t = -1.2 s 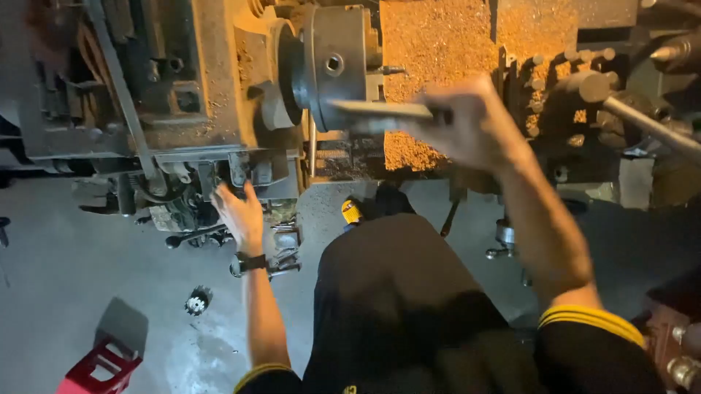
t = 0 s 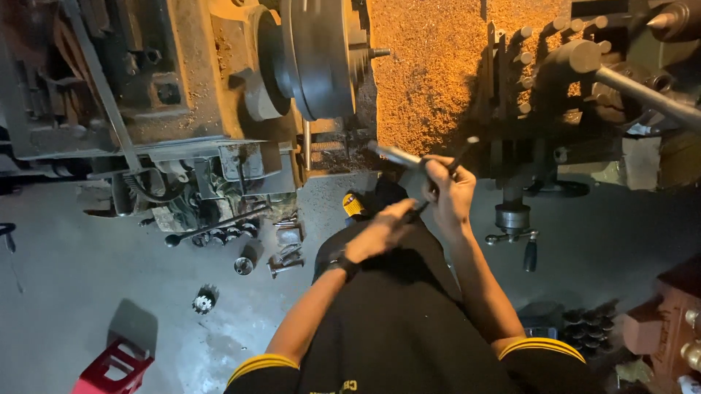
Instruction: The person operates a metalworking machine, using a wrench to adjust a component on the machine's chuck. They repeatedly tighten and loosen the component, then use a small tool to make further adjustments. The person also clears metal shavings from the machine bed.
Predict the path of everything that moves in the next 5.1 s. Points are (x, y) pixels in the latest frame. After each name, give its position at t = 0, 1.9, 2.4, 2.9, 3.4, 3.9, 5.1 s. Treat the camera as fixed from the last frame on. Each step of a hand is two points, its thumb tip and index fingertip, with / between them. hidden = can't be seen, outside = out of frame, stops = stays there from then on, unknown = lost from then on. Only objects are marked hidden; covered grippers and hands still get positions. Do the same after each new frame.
T-handle chuck key: (425, 175) outside (299, 35) (315, 97) (317, 144) hidden hidden
left hand: (406, 226)/(412, 204) (243, 7)/outside unknown

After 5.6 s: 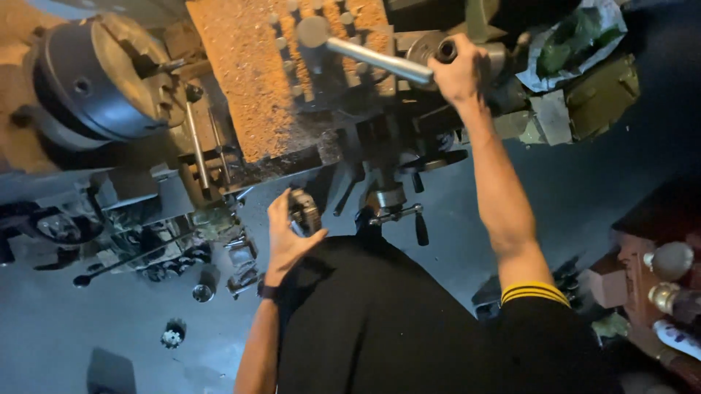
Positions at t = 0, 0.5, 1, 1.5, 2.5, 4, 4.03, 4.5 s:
round steel lathe chuck: (104, 79) (104, 79) (104, 79) (102, 70) (104, 60) (90, 59) (90, 58) (95, 65)
metal clutch disc with shoes: (303, 212) (214, 210) (186, 79) (158, 56) hidden (163, 59) stops
dark metal disc with hub: (434, 57) (426, 53) (417, 50) (409, 46) stops
left hand: (328, 234)/(288, 188) (235, 238)/(193, 180) (81, 102)/(20, 73) (32, 65)/(4, 41) (43, 75)/(23, 53) (27, 58)/(18, 40) (27, 59)/(18, 41) (35, 67)/(16, 48)
right hand: (432, 59)/(444, 46) (262, 206)/(259, 179) (175, 100)/(192, 62) (148, 73)/(166, 35) outside (178, 57)/(184, 61) stops

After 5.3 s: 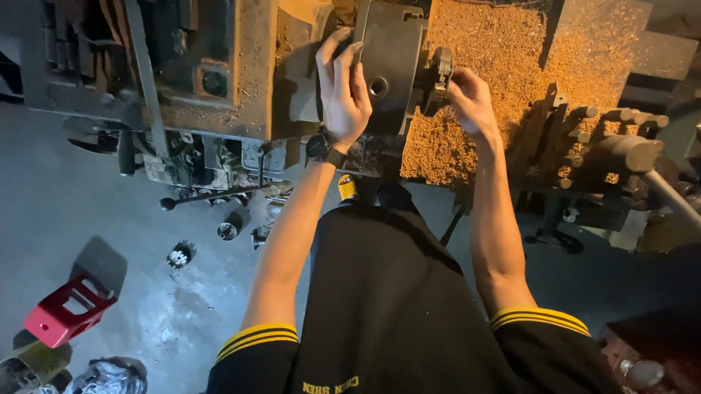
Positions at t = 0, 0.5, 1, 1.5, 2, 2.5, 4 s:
open-end wrench: hidden hidden hidden hidden hidden (430, 176) (447, 134)
left hand: (355, 64)/(363, 44) (358, 63)/(363, 45) (361, 81)/(365, 65) (374, 170)/(377, 167) (375, 175)/(373, 178) (408, 213)/(408, 213) (414, 55)/(404, 38)
right hand: (446, 82)/(442, 90) (447, 83)/(446, 83) (449, 87)/(446, 86) (464, 154)/(460, 175) (434, 257)/(436, 260) (424, 189)/(417, 184) (449, 127)/(444, 142)

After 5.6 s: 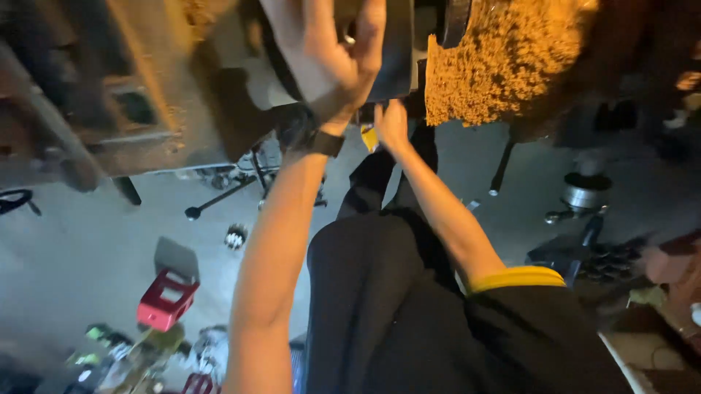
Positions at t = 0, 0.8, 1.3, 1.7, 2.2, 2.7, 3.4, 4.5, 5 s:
slim dark hand tool: hidden hidden (238, 271) (611, 50) outside outside (503, 143) (479, 140) (468, 144)
left hand: (377, 8)/outside (91, 64)/(47, 63) (165, 268)/(205, 238) (435, 188)/(417, 141) (389, 185)/(381, 159) (379, 189)/(372, 166) (87, 130)/(75, 126) (117, 116)/(107, 112) (120, 120)/(109, 121)
right hand: (374, 114)/(383, 96) (417, 164)/(417, 151) (405, 201)/(425, 176) (587, 52)/(540, 28) outside outside (498, 140)/(469, 149) (476, 142)/(456, 145) (466, 141)/(463, 161)

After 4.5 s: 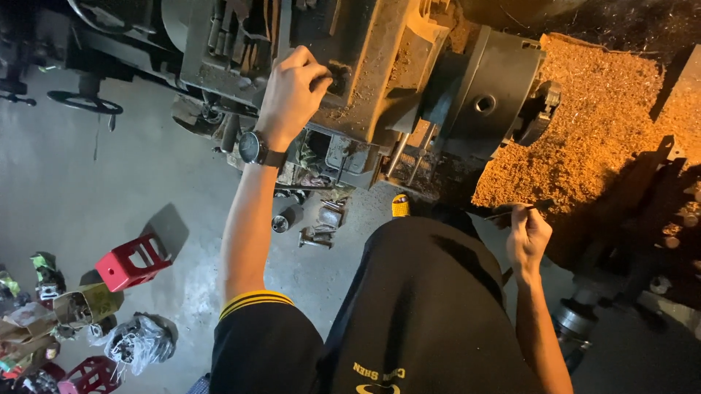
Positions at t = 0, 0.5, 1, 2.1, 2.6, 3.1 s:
slim dark hand tool: (524, 208) (513, 209) (489, 210) (516, 245) (511, 245) (517, 244)
tiny metal clip: hidden (322, 81) (453, 208) (475, 223) (481, 232) (484, 231)
left hand: (329, 79)/(326, 74) (329, 82)/(324, 79) (456, 210)/(454, 208) (472, 221)/(475, 218) (479, 232)/(480, 233) (479, 230)/(482, 232)
right hand: (522, 206)/(504, 208) (514, 205)/(504, 221) (463, 213)/(473, 215) (489, 234)/(487, 230) (482, 234)/(482, 231) (482, 233)/(485, 232)

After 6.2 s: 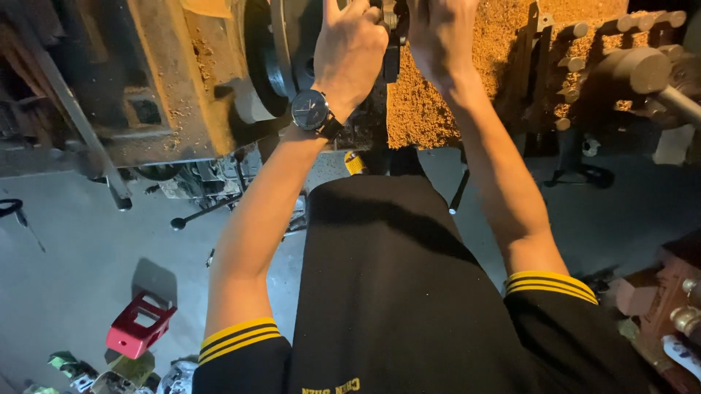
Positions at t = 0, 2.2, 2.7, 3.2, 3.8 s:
round steel lathe chuck: (307, 46) (307, 46) (307, 46) (318, 59) (318, 52)
slim dark hand tool: hidden hidden hidden (470, 137) (455, 199)
left hand: (361, 27)/(371, 37) (364, 25)/(369, 31) (361, 20)/(367, 38) outside (294, 95)/(295, 91)

